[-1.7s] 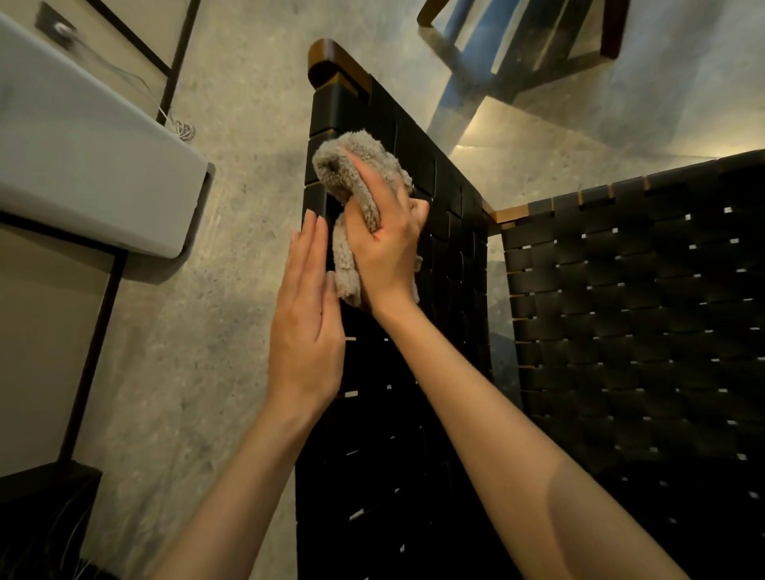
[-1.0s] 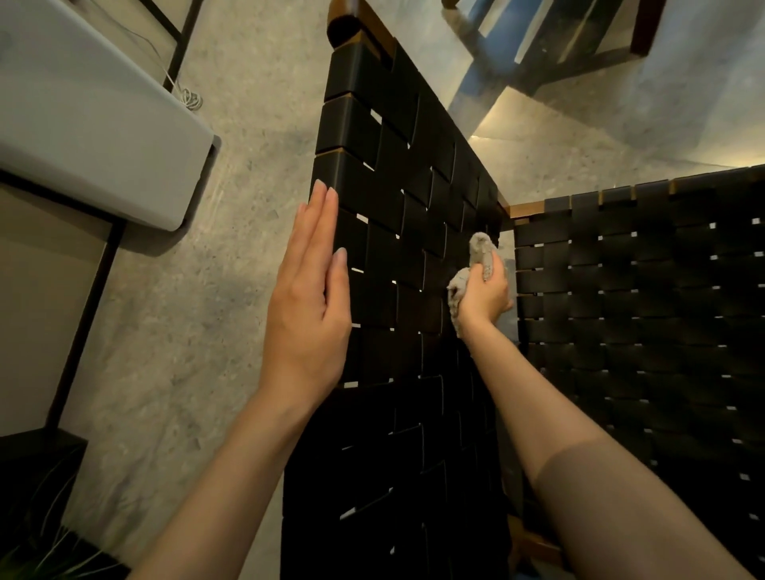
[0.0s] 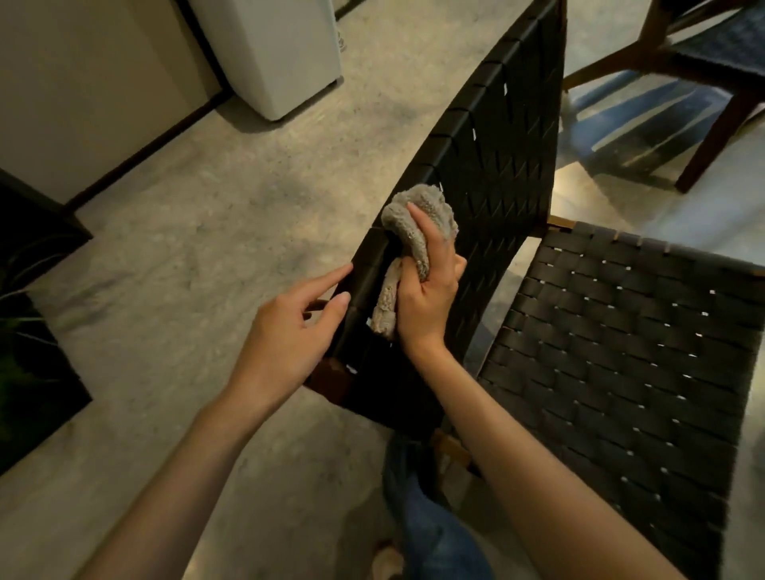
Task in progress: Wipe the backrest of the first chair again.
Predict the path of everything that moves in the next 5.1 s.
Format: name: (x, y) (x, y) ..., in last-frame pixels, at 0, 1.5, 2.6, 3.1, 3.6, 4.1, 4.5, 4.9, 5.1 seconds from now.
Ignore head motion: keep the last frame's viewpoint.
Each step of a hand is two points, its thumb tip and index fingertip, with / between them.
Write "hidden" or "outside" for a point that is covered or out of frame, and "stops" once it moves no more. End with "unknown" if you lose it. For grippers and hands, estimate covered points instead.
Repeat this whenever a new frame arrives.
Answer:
gray fluffy cleaning cloth: (411, 239) (425, 348) (471, 316) (468, 309) (442, 398) (484, 326) (475, 387) (454, 362) (450, 410)
left hand: (347, 292)/(354, 258) (401, 398)/(378, 390) (430, 411)/(404, 423) (425, 415)/(403, 422) (425, 417)/(400, 423) (426, 432)/(413, 438) (420, 440)/(404, 441) (400, 449)/(397, 440) (388, 455)/(383, 439)
right hand: (405, 256)/(407, 211) (417, 357)/(416, 343) (450, 324)/(469, 290) (461, 322)/(467, 297) (436, 415)/(435, 405) (471, 337)/(481, 313) (469, 399)/(479, 385) (437, 377)/(445, 358) (443, 418)/(450, 411)

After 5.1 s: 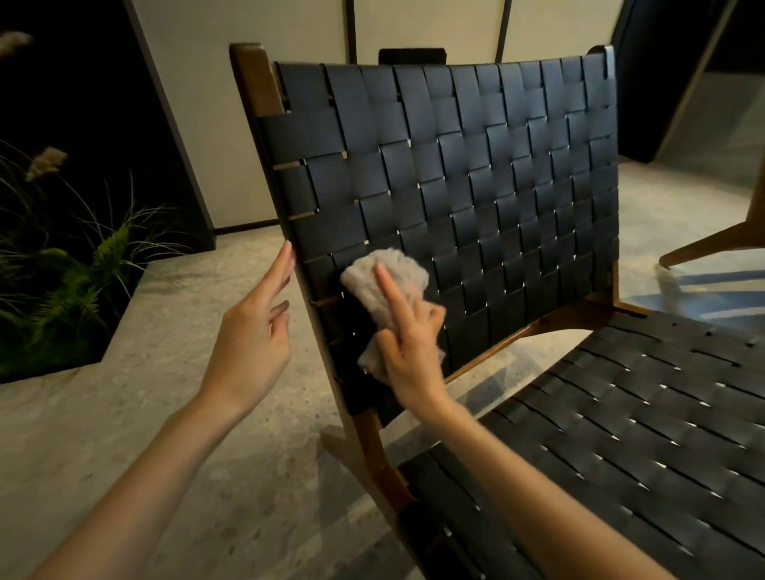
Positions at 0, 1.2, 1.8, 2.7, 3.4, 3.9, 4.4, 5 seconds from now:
gray fluffy cleaning cloth: (386, 293) (284, 150) (385, 411) (482, 446) (568, 390) (600, 351) (597, 372) (497, 450)
left hand: (286, 310)/(286, 237) (255, 275)/(246, 209) (317, 378)/(315, 310) (364, 463)/(342, 397) (460, 481)/(427, 429) (521, 448)/(498, 402) (523, 449)/(499, 402) (414, 485)/(426, 475)
right hand: (380, 330)/(381, 266) (266, 167)/(265, 113) (376, 451)/(365, 402) (406, 451)/(392, 437) (513, 385)/(511, 381) (563, 345)/(565, 341) (531, 357)/(536, 369) (419, 430)/(414, 439)

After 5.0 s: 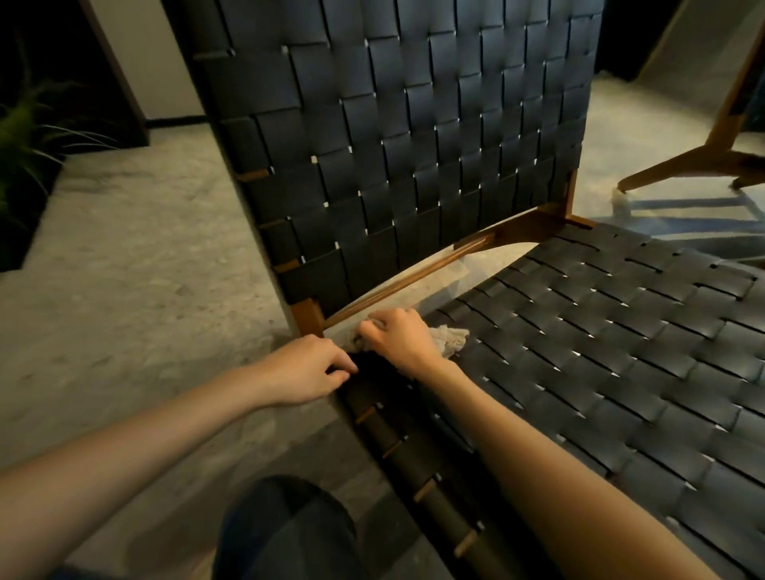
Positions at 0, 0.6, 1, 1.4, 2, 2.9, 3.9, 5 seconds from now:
gray fluffy cleaning cloth: (433, 340) (284, 302) (198, 224) (225, 195) (168, 164) (189, 57) (234, 231) outside
left hand: (351, 369)/(364, 362) (255, 278)/(253, 258) (175, 161)/(173, 156) (212, 138)/(222, 124) (140, 110)/(150, 94) outside (238, 184)/(223, 145) outside
right hand: (360, 322)/(356, 331) (278, 245)/(274, 251) (229, 152)/(247, 152) (245, 158)/(262, 154) (211, 123)/(232, 126) outside (265, 185)/(259, 185) outside

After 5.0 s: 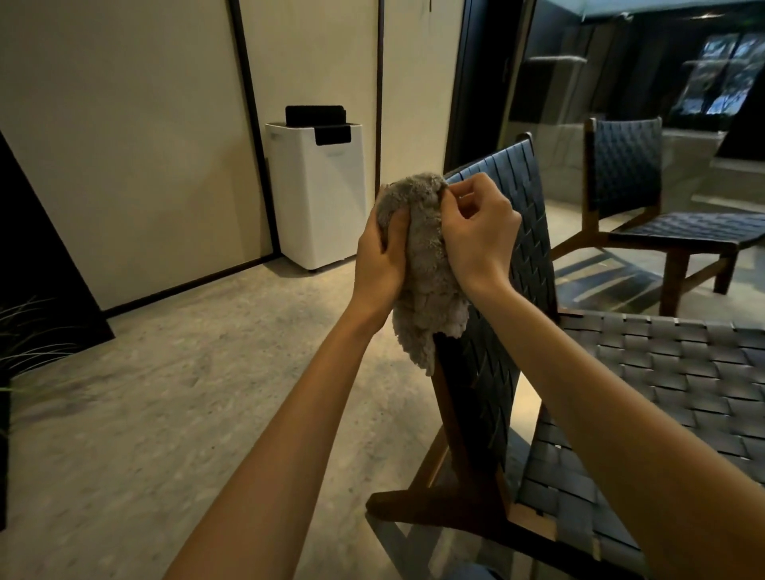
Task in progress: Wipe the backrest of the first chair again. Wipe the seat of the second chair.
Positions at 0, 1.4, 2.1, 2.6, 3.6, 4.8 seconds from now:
gray fluffy cleaning cloth: (424, 265) (376, 198) outside outside (390, 45) (455, 64)
left hand: (400, 203)/(395, 196) (350, 149)/(363, 162) outside outside (400, 44)/(401, 44) (470, 52)/(491, 60)
right hand: (445, 188)/(444, 194) (365, 157)/(375, 163) outside outside (403, 31)/(407, 34) (475, 51)/(474, 56)

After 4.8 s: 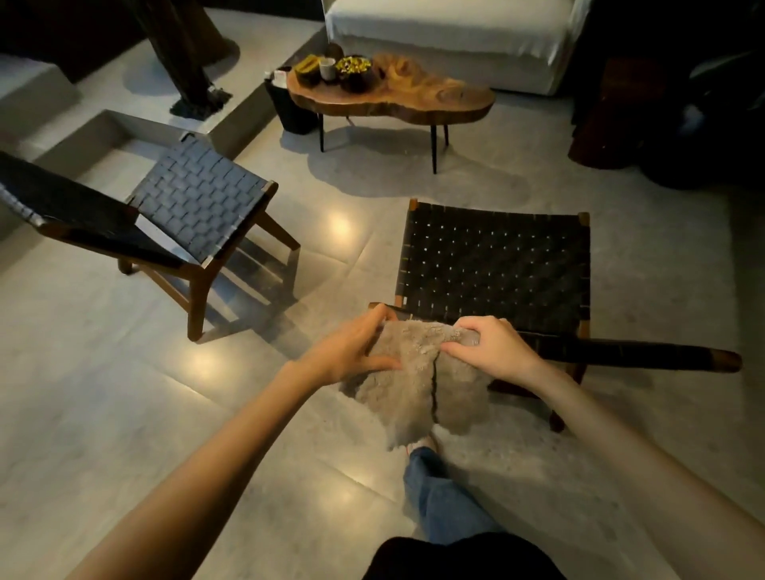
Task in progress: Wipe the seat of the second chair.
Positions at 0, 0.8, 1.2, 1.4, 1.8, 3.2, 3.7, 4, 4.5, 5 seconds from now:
gray fluffy cleaning cloth: (418, 380) (392, 315) (379, 298) (370, 300) (385, 308) (432, 323) (561, 344) (664, 354) (678, 346) (675, 354)
left hand: (409, 356)/(399, 328) (369, 295)/(349, 311) (348, 277)/(344, 276) (335, 266)/(331, 259) (352, 277)/(346, 266) (419, 321)/(403, 317) (573, 349)/(543, 329) (668, 361)/(648, 335) (665, 356)/(666, 328) (669, 358)/(677, 331)
right hand: (438, 343)/(440, 346) (429, 292)/(429, 294) (419, 292)/(419, 292) (408, 299)/(411, 296) (421, 307)/(429, 309) (459, 318)/(461, 314) (614, 340)/(614, 337) (736, 348)/(734, 347) (711, 339)/(719, 330) (702, 364)/(707, 346)

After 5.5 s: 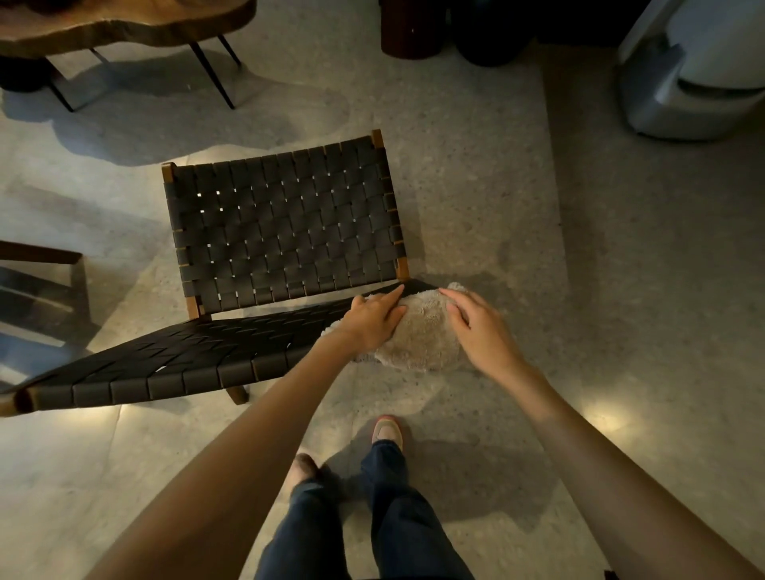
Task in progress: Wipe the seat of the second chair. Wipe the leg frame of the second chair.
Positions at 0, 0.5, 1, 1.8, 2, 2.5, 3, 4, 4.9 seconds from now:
gray fluffy cleaning cloth: (416, 331) (403, 368) (402, 488) (454, 433) (445, 381) (432, 320) (446, 333) (418, 310) (417, 313)
left hand: (404, 306)/(401, 286) (393, 347)/(398, 334) (377, 492)/(372, 461) (429, 445)/(430, 439) (419, 394)/(420, 381) (429, 321)/(418, 307) (443, 329)/(437, 320) (418, 309)/(415, 299) (415, 309)/(409, 296)
right hand: (449, 303)/(441, 284) (451, 371)/(449, 341) (447, 481)/(442, 468) (506, 418)/(497, 409) (479, 374)/(476, 371) (453, 308)/(456, 303) (456, 335)/(470, 317) (431, 310)/(430, 292) (429, 309)/(425, 297)

